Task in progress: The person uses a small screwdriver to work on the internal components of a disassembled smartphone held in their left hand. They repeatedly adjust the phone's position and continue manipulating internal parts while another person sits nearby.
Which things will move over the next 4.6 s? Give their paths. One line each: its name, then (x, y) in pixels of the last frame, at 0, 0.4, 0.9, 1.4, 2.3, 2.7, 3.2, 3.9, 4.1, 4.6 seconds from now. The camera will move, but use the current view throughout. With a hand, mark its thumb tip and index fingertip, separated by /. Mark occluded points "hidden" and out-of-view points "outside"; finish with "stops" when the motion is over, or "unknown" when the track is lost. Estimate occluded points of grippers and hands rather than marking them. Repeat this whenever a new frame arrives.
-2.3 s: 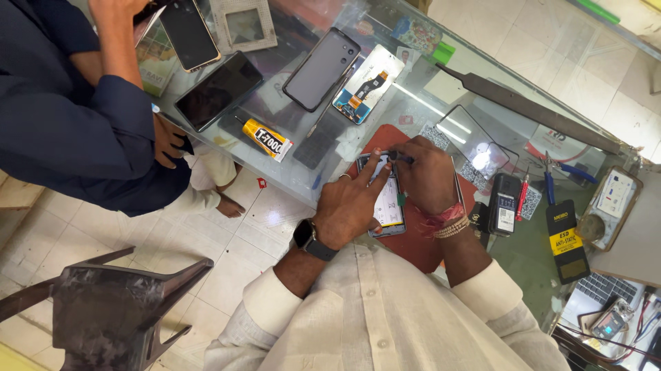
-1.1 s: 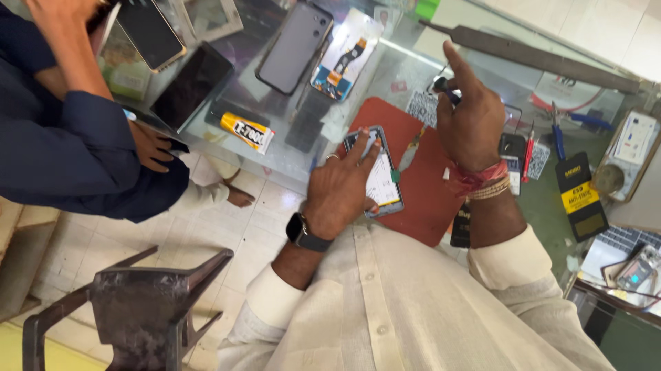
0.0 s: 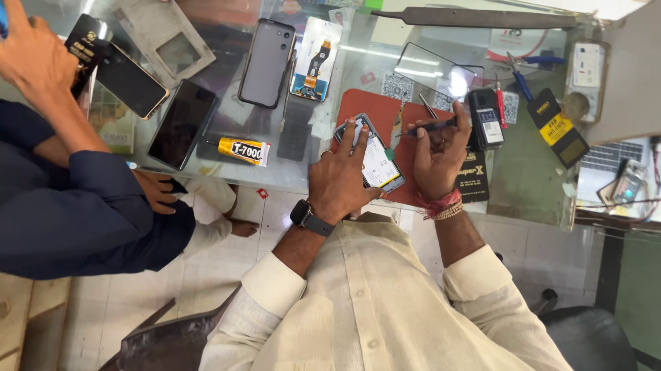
small dark screwdriver: (432, 127) (427, 127) (437, 140) (440, 174) (437, 173) (438, 172) (443, 175) (438, 178) (429, 183) (422, 182)
left hand: (378, 198)/(362, 129) (379, 198)/(363, 128) (380, 197)/(364, 126) (377, 197)/(364, 128) (390, 195)/(364, 127) (394, 188)/(365, 128) stops
right hand: (423, 131)/(456, 102) (418, 130)/(450, 101) (432, 143)/(469, 116) (432, 175)/(466, 152) (429, 172)/(463, 149) (430, 173)/(465, 150) (433, 175)/(469, 155) (427, 178)/(460, 159) (416, 180)/(443, 165) (415, 180)/(421, 160)

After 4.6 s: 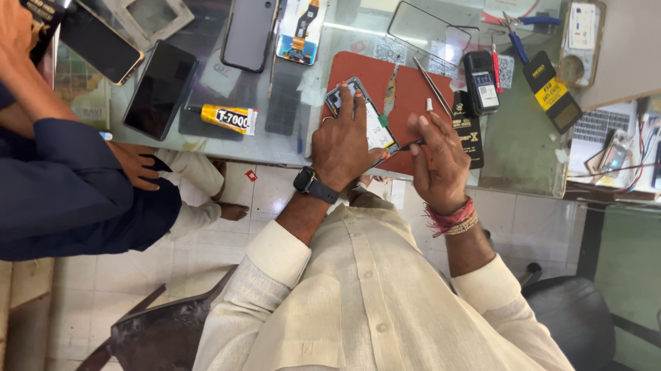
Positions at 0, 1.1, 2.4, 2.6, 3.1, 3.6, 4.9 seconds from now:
small dark screwdriver: (418, 144) (414, 145) (413, 146) (405, 149) (436, 128) (423, 100) (417, 149)
left hand: (383, 158)/(357, 92) (384, 159)/(358, 92) (368, 171)/(356, 94) stops
right hand: (411, 144)/(418, 121) (409, 147)/(416, 123) (405, 147)/(412, 126) (395, 149)/(407, 127) (420, 128)/(461, 101) (407, 99)/(442, 68) (401, 151)/(436, 122)

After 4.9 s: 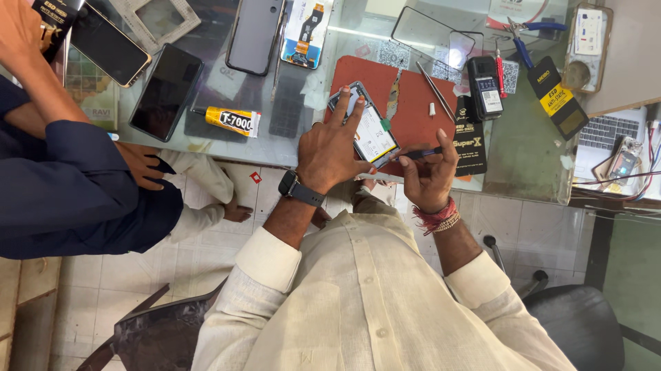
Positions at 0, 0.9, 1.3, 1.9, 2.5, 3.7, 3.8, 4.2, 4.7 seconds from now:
small dark screwdriver: (419, 154) (405, 159) (397, 154) hidden hidden (394, 154) stops
right hand: (403, 155)/(439, 127) (399, 157)/(415, 138) (392, 161)/(397, 140) (396, 162)/(398, 140) (390, 163)/(394, 142) (387, 163)/(396, 138) stops

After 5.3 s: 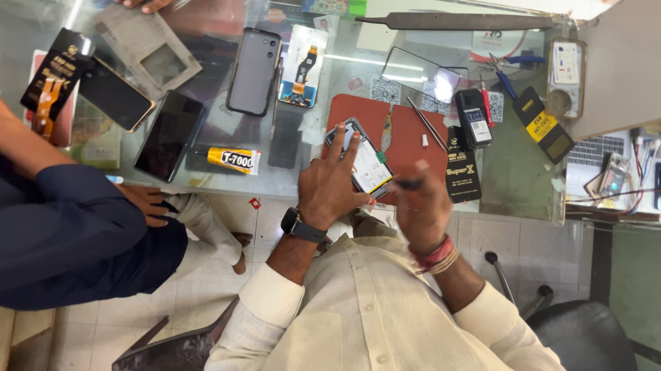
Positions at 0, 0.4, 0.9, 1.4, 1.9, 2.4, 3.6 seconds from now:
small dark screwdriver: (406, 184) (420, 116) (419, 119) (398, 127) (394, 125) (391, 125) hidden
right hand: (394, 183)/(418, 163) (409, 117)/(447, 86) (406, 118)/(441, 90) (383, 128)/(414, 98) (378, 127)/(408, 93) (377, 127)/(406, 93) (374, 128)/(375, 99)

